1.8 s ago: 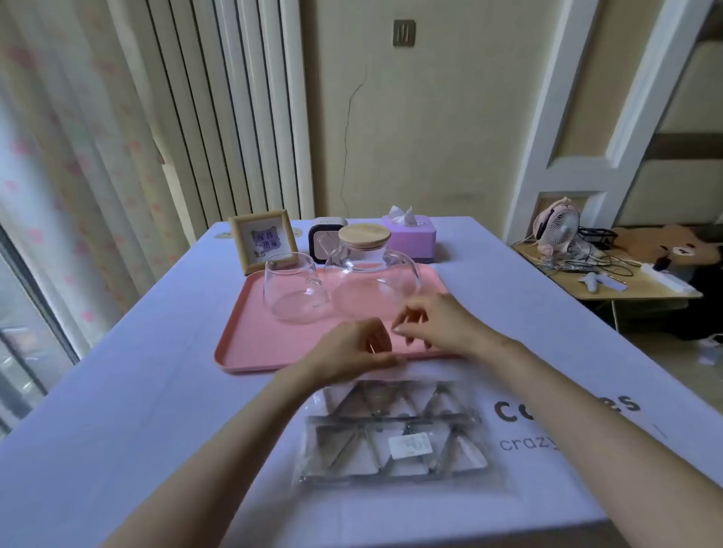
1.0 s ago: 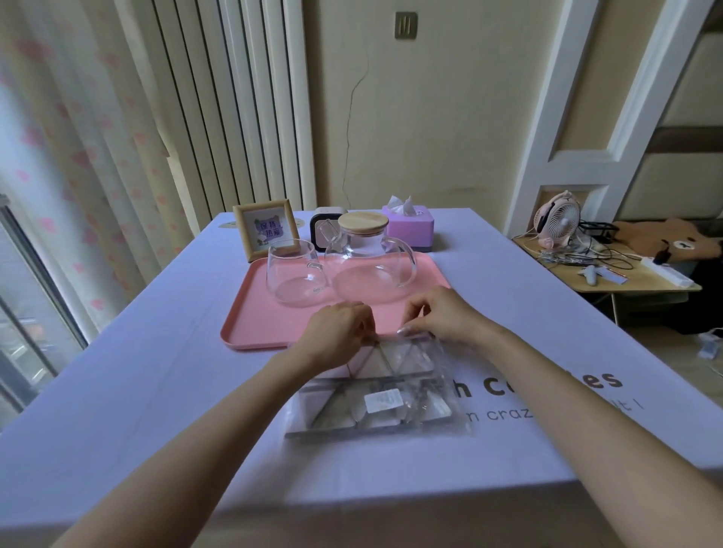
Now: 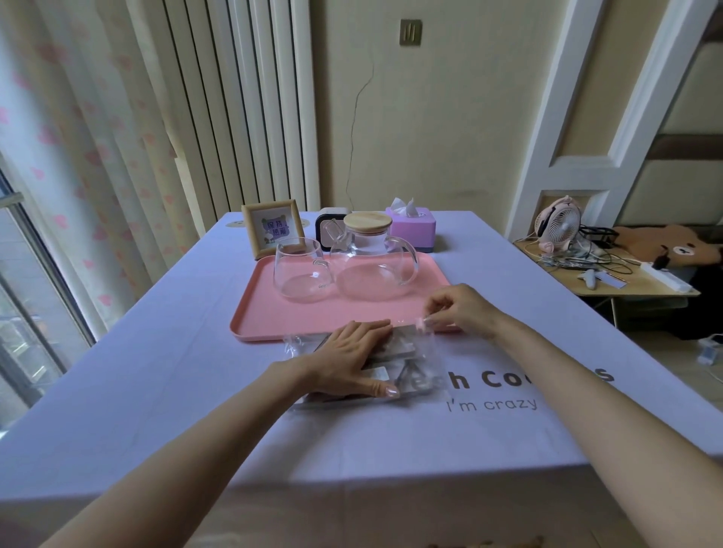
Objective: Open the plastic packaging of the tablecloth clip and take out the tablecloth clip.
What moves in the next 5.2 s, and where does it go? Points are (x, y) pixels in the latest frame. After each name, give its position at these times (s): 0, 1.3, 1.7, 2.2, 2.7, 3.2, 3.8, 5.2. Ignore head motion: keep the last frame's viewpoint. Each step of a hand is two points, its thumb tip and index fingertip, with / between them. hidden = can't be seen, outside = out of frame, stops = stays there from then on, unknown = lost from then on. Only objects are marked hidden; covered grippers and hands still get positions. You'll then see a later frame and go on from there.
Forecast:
clear outer plastic bag with label: (364, 367) (359, 368) (353, 360) (351, 359) (347, 357) (253, 346) (195, 349) (523, 293)
clear inner clip sleeve: (378, 342) (359, 348) (353, 340) (351, 340) (353, 338) (381, 327) (384, 324) (392, 327)
clear inner clip sleeve: (367, 382) (356, 381) (351, 372) (349, 374) (348, 368) (378, 356) (387, 358) (384, 373)
left hand: (398, 394)/(395, 326) (292, 341)/(283, 349) (288, 321)/(277, 333) (282, 323)/(278, 335) (274, 324)/(272, 334) (159, 314)/(160, 318) (240, 327)/(215, 294) (366, 323)/(354, 298)
right hand: (422, 324)/(429, 326) (425, 351)/(431, 364) (420, 368)/(416, 355) (420, 350)/(420, 360) (417, 360)/(428, 367) (454, 339)/(456, 345) (444, 339)/(450, 338) (550, 321)/(560, 280)

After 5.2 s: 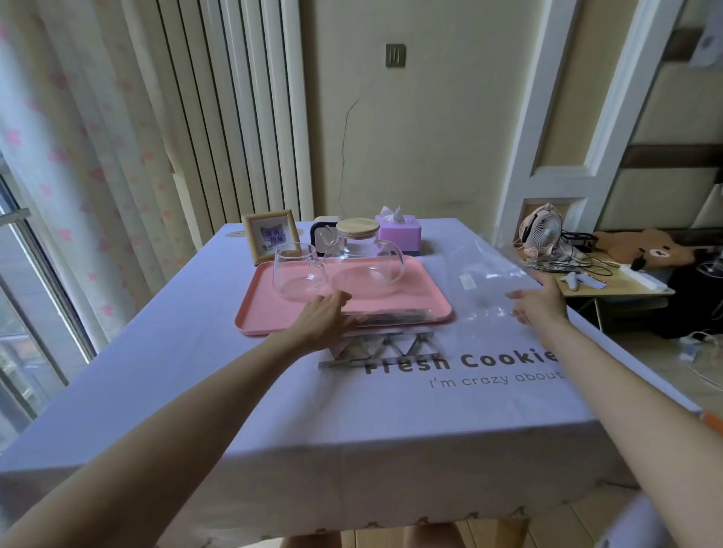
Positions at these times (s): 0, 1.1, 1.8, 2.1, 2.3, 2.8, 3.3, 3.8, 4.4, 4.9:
clear outer plastic bag with label: (495, 285) (500, 301) stops
clear inner clip sleeve: (382, 319) (363, 328) (355, 337) (358, 337) (359, 339) (356, 338) (355, 332) (352, 327) (353, 333) (353, 327)
left hand: (358, 316)/(348, 295) (335, 346)/(337, 310) (326, 350)/(327, 320) (320, 352)/(322, 319) (330, 347)/(316, 318) (296, 327)/(289, 344) (297, 317)/(289, 321) (298, 317)/(295, 323) (301, 321)/(283, 320) (300, 316)/(278, 312)
right hand: (521, 310)/(529, 275) (390, 329)/(390, 320) (397, 323)/(402, 319) (411, 290)/(412, 313) (417, 320)/(424, 330) (423, 332)/(425, 335) (418, 336)/(414, 330) (424, 323)/(417, 312) (426, 321)/(416, 317) (406, 335)/(402, 328)

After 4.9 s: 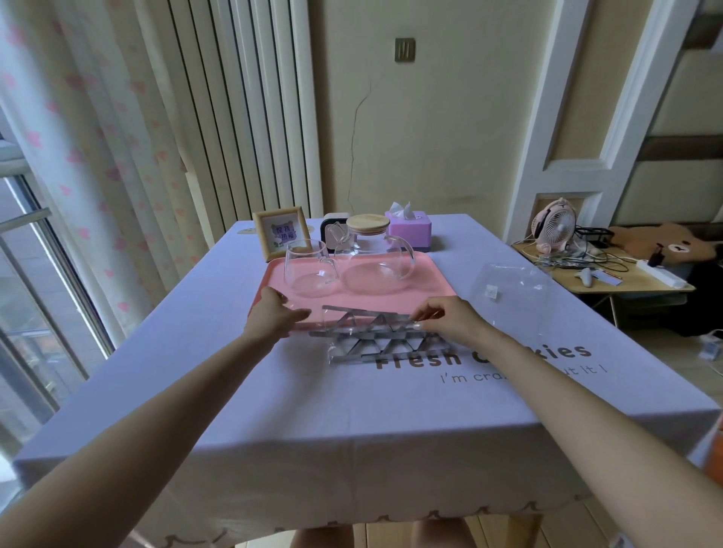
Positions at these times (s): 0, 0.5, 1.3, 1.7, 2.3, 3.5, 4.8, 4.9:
clear inner clip sleeve: (364, 322) (374, 325) (362, 334) (363, 339) (329, 344) stops
clear inner clip sleeve: (383, 349) (388, 348) (387, 373) (379, 375) (369, 369) (382, 342) (370, 274) (375, 268)
left hand: (311, 312)/(289, 307) (368, 366)/(363, 346) (355, 369)/(350, 338) (343, 359)/(337, 355) (322, 339)/(320, 339) (357, 373)/(336, 348) (372, 342)/(343, 333) (377, 342)/(348, 327)
right hand: (416, 331)/(413, 324) (421, 337)/(434, 327) (420, 355)/(427, 354) (425, 348)/(420, 325) (378, 371)/(377, 360) (431, 326)/(434, 332) (377, 247)/(391, 252) (396, 245)/(403, 248)

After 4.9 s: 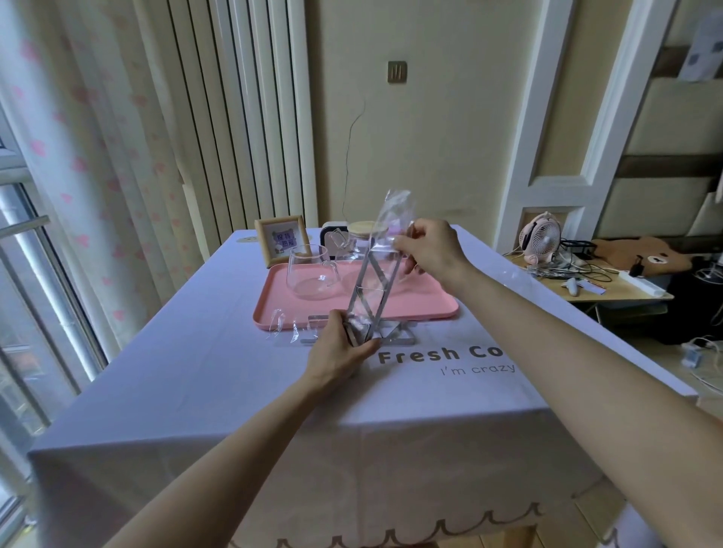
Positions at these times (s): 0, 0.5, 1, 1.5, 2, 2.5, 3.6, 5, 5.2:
clear inner clip sleeve: (333, 329) (333, 329) (333, 329) (333, 329) (333, 329) (333, 329) (340, 324) (324, 304) (318, 300)
clear inner clip sleeve: (378, 267) (403, 260) (432, 259) (465, 252) (485, 238) (513, 232) (482, 281) (463, 279) (463, 279)
left hand: (380, 338)/(352, 324) (389, 351)/(357, 312) (381, 353)/(375, 303) (421, 347)/(405, 318) (429, 357)/(421, 332) (437, 359)/(449, 332) (359, 324)/(369, 311) (319, 290)/(317, 293) (317, 285)/(313, 286)
right hand: (398, 245)/(405, 247) (415, 252)/(426, 256) (428, 266)/(434, 269) (453, 268)/(458, 275) (465, 252)/(468, 259) (488, 248)/(488, 259) (483, 285)/(485, 264) (361, 306)/(365, 272) (347, 304)/(349, 296)

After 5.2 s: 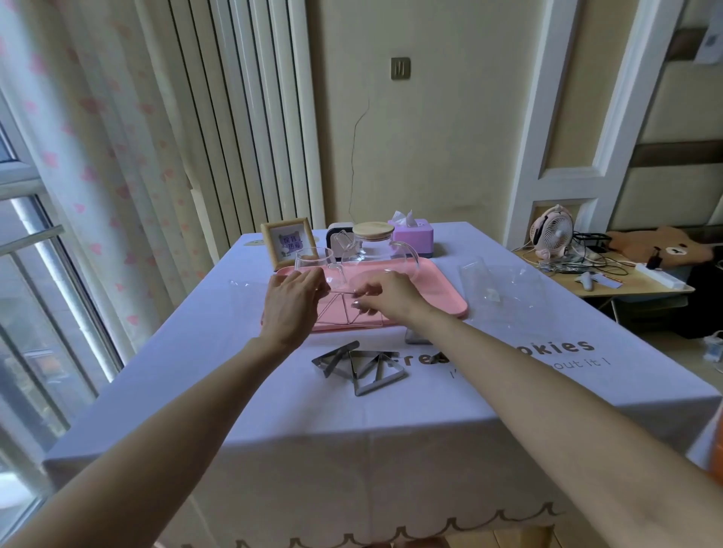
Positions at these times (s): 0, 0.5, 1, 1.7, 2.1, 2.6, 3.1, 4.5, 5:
clear inner clip sleeve: (322, 305) (294, 277) (300, 272) (324, 253) (333, 242) (330, 229) (325, 228) (387, 215) (465, 248)
left hand: (323, 288)/(319, 289) (274, 276)/(280, 278) (304, 273)/(292, 242) (337, 304)/(331, 304) (341, 298)/(334, 299) (334, 297)/(326, 299) (305, 319)/(304, 308) (287, 327)/(301, 307) (328, 331)/(317, 312)
right hand: (353, 306)/(355, 299) (332, 299)/(333, 294) (311, 294)/(314, 286) (338, 212)/(337, 223) (337, 207)/(342, 212) (334, 221)/(336, 227) (331, 229)/(333, 236) (370, 255)/(375, 242) (445, 253)/(453, 247)

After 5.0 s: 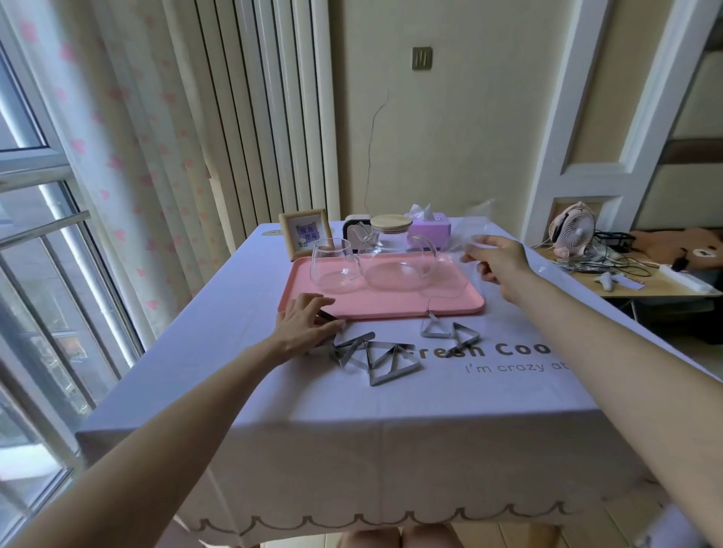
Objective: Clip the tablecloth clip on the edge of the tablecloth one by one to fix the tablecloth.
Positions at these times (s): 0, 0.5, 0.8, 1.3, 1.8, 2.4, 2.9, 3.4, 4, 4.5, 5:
clear inner clip sleeve: (486, 243) (521, 274) (518, 282) stops
triangular metal tablecloth clip: (464, 339) (464, 339) (464, 339) (462, 342) (453, 347) (453, 350) (413, 338) (405, 339) (419, 356) (410, 348) (428, 394)
bunch of metal tablecloth clips: (376, 357) (376, 357) (376, 357) (369, 347) (348, 339) (348, 339) (339, 337) (323, 334) (318, 340) stops
left hand: (346, 321)/(334, 303) (344, 316)/(341, 301) (391, 335)/(390, 314) (385, 361)/(380, 331) (424, 390)/(434, 354) (414, 398)/(412, 345) (356, 365)/(337, 322) (311, 352)/(279, 305) (397, 389)/(399, 332) (401, 402)/(403, 349) (402, 412)/(401, 361)
right hand: (465, 247)/(473, 241) (536, 282)/(543, 265) (473, 320)/(468, 298) (473, 333)/(452, 334) (467, 343)/(464, 344) (457, 342)/(456, 344) (397, 352)/(399, 326) (392, 359)/(399, 328) (433, 358)/(444, 357) (419, 373)/(422, 368) (413, 378)/(418, 395)

